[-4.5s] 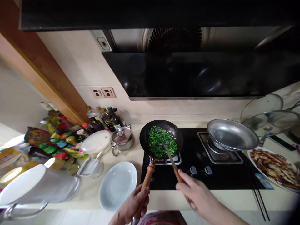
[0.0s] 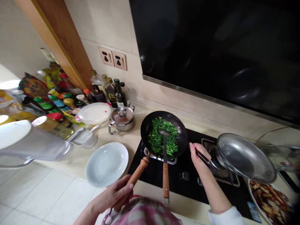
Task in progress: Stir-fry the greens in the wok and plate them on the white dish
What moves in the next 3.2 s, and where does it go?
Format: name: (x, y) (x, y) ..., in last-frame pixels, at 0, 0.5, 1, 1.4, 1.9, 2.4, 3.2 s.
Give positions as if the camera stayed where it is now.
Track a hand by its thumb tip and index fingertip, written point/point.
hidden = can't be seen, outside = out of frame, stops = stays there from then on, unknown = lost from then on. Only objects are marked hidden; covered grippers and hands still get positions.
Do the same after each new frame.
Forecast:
pair of long dark chopsticks: (195, 149) (223, 159) (207, 148) (203, 150) (222, 155) (213, 155) (223, 156)
right hand: (191, 145)/(190, 147) (222, 151)/(217, 150) (197, 141)/(197, 145) (196, 143)/(195, 147) (228, 148)/(223, 151) (208, 148)/(206, 151) (229, 151)/(223, 154)

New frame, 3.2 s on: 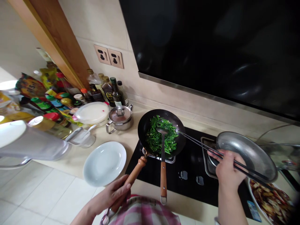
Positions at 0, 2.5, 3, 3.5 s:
pair of long dark chopsticks: (220, 156) (214, 139) (187, 135) (202, 137)
right hand: (227, 150)/(221, 153) (212, 132)/(207, 135) (180, 132)/(180, 134) (202, 134)/(198, 133)

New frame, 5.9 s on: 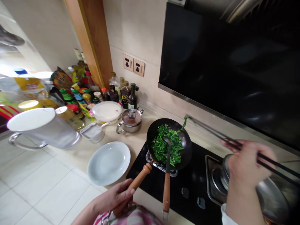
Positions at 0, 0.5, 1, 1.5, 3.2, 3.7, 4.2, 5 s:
black wok with wooden handle: hidden hidden (168, 144) (168, 144) (168, 143) (171, 144) (174, 146) (168, 144)
metal spatula with wooden handle: (168, 173) (168, 173) (168, 173) (168, 173) (168, 173) (168, 173) (168, 173) (201, 164)
pair of long dark chopsticks: (239, 147) (182, 131) (185, 132) (183, 135) outside outside outside outside
right hand: (241, 139)/(240, 145) (177, 126)/(177, 130) (180, 128)/(181, 130) (179, 131)/(179, 134) outside (240, 220)/outside (241, 221)/outside (223, 176)/(217, 171)

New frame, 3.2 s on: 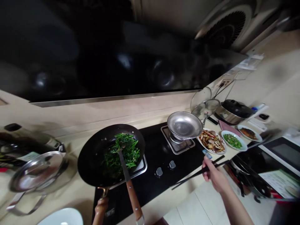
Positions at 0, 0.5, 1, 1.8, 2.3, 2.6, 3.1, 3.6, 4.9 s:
black wok with wooden handle: (112, 156) (114, 156) (116, 155) (106, 160) (106, 160) (105, 161) (104, 161) (108, 161) (111, 158)
metal spatula with wooden handle: (128, 181) (128, 181) (128, 181) (140, 151) (138, 154) (128, 150) (124, 148) (122, 201) hidden
pair of long dark chopsticks: (201, 172) (200, 163) (195, 160) (195, 160) (195, 160) (195, 160) hidden hidden hidden
stir-fried leafy greens: (122, 154) (122, 154) (122, 154) (117, 158) (113, 158) (110, 157) (108, 163) (103, 169) hidden
right hand: (204, 156)/(205, 167) (194, 149)/(197, 154) (191, 151)/(194, 153) (145, 151)/(146, 148) (131, 165)/(132, 158) (120, 151)/(129, 146) (122, 164)/(119, 161) (136, 220)/outside unknown

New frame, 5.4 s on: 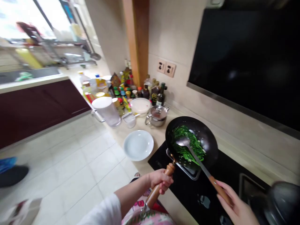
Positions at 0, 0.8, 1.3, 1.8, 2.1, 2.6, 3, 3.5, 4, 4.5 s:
black wok with wooden handle: (191, 143) (146, 137) (117, 127) (116, 131) (117, 129) (119, 130) (119, 130) (122, 131) (121, 130) (119, 130)
metal spatula with wooden handle: (206, 173) (167, 150) (134, 137) (143, 142) (149, 149) (151, 149) (158, 154) (150, 144) (154, 147) (159, 151)
stir-fried leafy greens: (187, 145) (146, 140) (116, 131) (116, 135) (120, 134) (128, 140) (130, 144) (132, 147) (135, 150) (136, 148)
left hand: (173, 184)/(166, 179) (123, 194)/(119, 191) (107, 179)/(101, 179) (109, 184)/(104, 186) (113, 181)/(107, 183) (120, 179)/(117, 178) (123, 176)/(119, 177) (124, 178)/(122, 174) (125, 174)/(123, 171) (123, 172)/(122, 169)
right hand: (215, 195)/(213, 182) (173, 170)/(176, 161) (140, 151)/(142, 144) (147, 155)/(149, 149) (155, 158)/(155, 154) (159, 159)/(157, 156) (166, 162)/(165, 159) (157, 151)/(156, 147) (161, 156)/(160, 151) (169, 161)/(167, 155)

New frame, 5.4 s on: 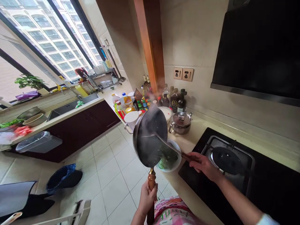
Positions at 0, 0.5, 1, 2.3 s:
metal spatula with wooden handle: (177, 151) (184, 152) (192, 162) (192, 173)
left hand: (160, 183)/(157, 180) (159, 183)/(155, 184) (158, 185)/(155, 179) (152, 189)/(149, 188)
right hand: (191, 161)/(187, 156) (195, 159)/(192, 154) (207, 172)/(203, 166) (211, 194)/(206, 182)

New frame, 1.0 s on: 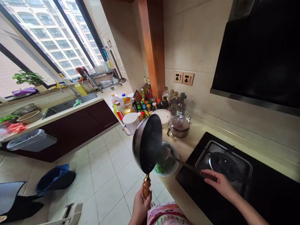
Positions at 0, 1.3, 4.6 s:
black wok with wooden handle: (148, 144) (145, 142) (244, 179)
metal spatula with wooden handle: (190, 167) (190, 179) hidden
left hand: (154, 190)/(151, 184) (148, 194)/(144, 194) (220, 213)/(216, 213)
right hand: (204, 178)/(200, 171) (208, 201)/(203, 188) unknown

